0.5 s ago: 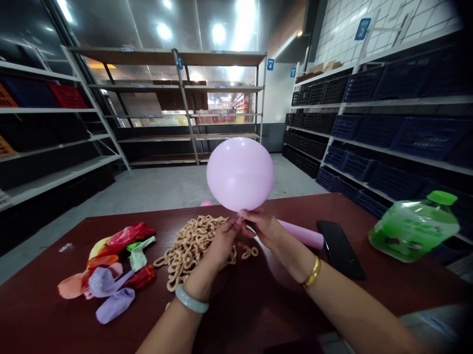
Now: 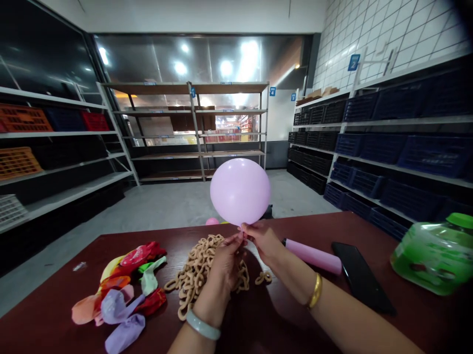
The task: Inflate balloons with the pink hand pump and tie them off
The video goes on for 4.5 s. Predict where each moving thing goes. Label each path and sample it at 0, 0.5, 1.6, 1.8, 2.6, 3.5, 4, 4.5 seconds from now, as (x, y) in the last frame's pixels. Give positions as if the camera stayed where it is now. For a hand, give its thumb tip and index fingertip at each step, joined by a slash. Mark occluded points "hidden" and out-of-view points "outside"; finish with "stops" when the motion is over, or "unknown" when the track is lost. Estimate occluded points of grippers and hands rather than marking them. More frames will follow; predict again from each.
lilac inflated balloon: (240, 192) (168, 181) (173, 195) (160, 201) (174, 199) (198, 194) (210, 196) (236, 196)
short tan plastic link chain: hidden hidden (227, 226) (219, 218) (225, 175) (238, 203) (236, 228) (249, 241)
left hand: (244, 234)/(245, 234) (197, 224)/(198, 224) (187, 224)/(189, 226) (186, 225)/(188, 226) (189, 226)/(191, 226) (205, 225)/(205, 225) (216, 227)/(216, 227) (232, 230)/(232, 231)
right hand: (241, 224)/(242, 231) (207, 206)/(213, 195) (224, 215)/(223, 220) (219, 202)/(220, 204) (222, 155)/(218, 152) (234, 195)/(238, 197) (241, 215)/(236, 211) (252, 236)/(240, 239)

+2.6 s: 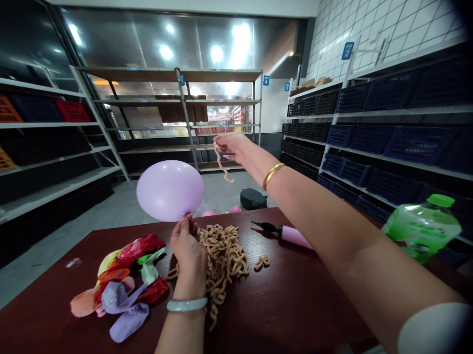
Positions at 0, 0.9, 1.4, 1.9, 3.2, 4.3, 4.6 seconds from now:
lilac inflated balloon: (170, 191) (194, 185) (207, 186) (233, 186) (254, 193) (268, 183) (266, 175)
short tan plastic link chain: (222, 165) (236, 193) (236, 216) (249, 229) (241, 233) (243, 218) (255, 213)
left hand: (187, 216)/(188, 217) (204, 215)/(204, 216) (215, 217)/(214, 217) (231, 219)/(230, 220) (249, 225)/(246, 227) unknown
right hand: (218, 144)/(213, 141) (232, 185)/(236, 186) (240, 203)/(235, 200) (250, 224)/(239, 226) (260, 220)/(247, 225) (258, 229)/(245, 213) (272, 204)/(270, 222)

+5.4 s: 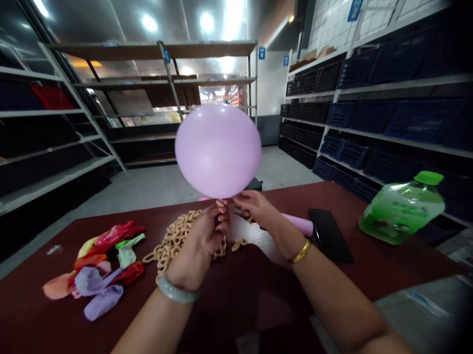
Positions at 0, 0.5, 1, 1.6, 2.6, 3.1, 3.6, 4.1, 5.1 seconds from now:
lilac inflated balloon: (218, 150) (214, 168) (217, 179) (212, 186) (208, 177) (210, 170) (197, 169) (200, 167) (205, 174)
short tan plastic link chain: (223, 207) (213, 209) (215, 212) (224, 217) (228, 221) (223, 222) (222, 224) (222, 219) (234, 216)
left hand: (229, 206)/(224, 205) (217, 206)/(219, 204) (217, 209)/(221, 207) (223, 210)/(227, 209) (223, 213)/(226, 209) (221, 210)/(224, 209) (220, 211)/(223, 211) (220, 213)/(223, 213) (228, 212)/(230, 218)
right hand: (231, 199)/(231, 204) (216, 215)/(217, 217) (218, 213)/(216, 211) (224, 206)/(226, 208) (224, 205)/(224, 209) (222, 208)/(224, 212) (220, 210)/(220, 210) (221, 209)/(223, 211) (232, 199)/(234, 203)

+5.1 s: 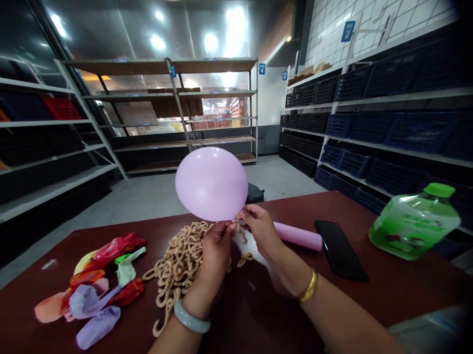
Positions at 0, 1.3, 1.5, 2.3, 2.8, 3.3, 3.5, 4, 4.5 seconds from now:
pink hand pump: (290, 234) (290, 234) (290, 234) (290, 234) (290, 234) (280, 233) (278, 231) (253, 233) (253, 232)
short tan plastic link chain: (241, 229) (233, 214) hidden hidden hidden hidden hidden hidden hidden
pale green balloon: (126, 271) (126, 271) (126, 271) (167, 235) (186, 219) (191, 220) (194, 220) stops
left hand: (234, 225)/(236, 231) (218, 219)/(222, 216) (207, 218)/(211, 212) (185, 223)/(187, 217) (187, 214)/(206, 210) (191, 214)/(196, 211) (189, 216)/(192, 211) (193, 215)/(197, 211) (206, 214)/(207, 209)
right hand: (239, 211)/(240, 216) (226, 200)/(231, 202) unknown

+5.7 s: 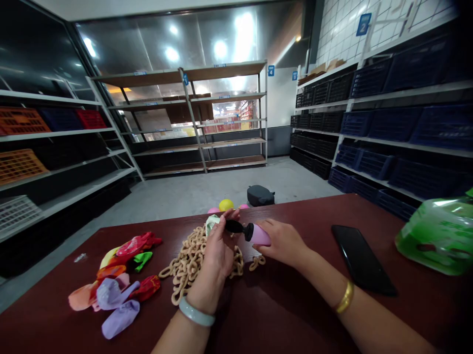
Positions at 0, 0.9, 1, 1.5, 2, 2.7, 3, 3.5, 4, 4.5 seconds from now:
pink hand pump: (262, 235) (261, 236) (262, 236) (257, 237) (246, 235) (241, 239) (240, 242) (251, 242) (243, 243) (259, 243)
pale green balloon: (212, 224) (198, 228) (205, 229) (205, 227) (146, 221) (178, 215) (158, 218) (144, 222) (178, 218) (140, 220)
left hand: (225, 217)/(229, 211) (221, 215)/(216, 207) (225, 216)/(221, 209) (224, 217)/(228, 220) (177, 211)/(178, 216) (207, 213)/(210, 217) (186, 212)/(189, 219) (175, 213)/(179, 219) (206, 215)/(207, 222) (174, 212)/(175, 218)
right hand: (257, 246)/(255, 228) (258, 245)/(255, 226) (259, 245)/(256, 225) (254, 248)/(251, 227) (259, 246)/(249, 220) (253, 253)/(244, 222) (253, 258)/(242, 226) (264, 257)/(251, 227) (253, 259)/(243, 226) (275, 254)/(258, 228)

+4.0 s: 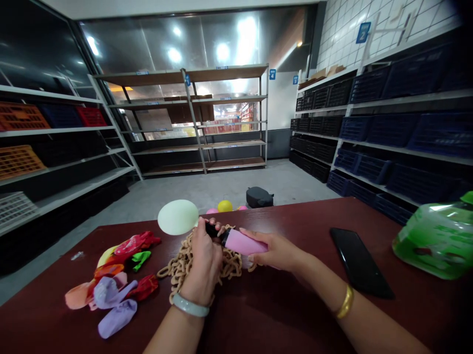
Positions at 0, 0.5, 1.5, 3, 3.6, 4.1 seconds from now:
pink hand pump: (243, 243) (261, 243) (255, 243) (253, 234) (243, 240) (255, 233)
pale green balloon: (178, 217) (140, 218) (128, 222) (120, 230) (171, 220) (105, 231)
left hand: (206, 215)/(207, 222) (174, 212)/(175, 217) (172, 215)/(173, 217) (169, 214)/(168, 220) (202, 217)/(203, 223) (162, 213)/(163, 220)
right hand: (252, 260)/(243, 227) (274, 255)/(258, 230) (265, 259)/(251, 229) (260, 248)/(251, 225) (251, 257)/(243, 230) (264, 247)/(255, 223)

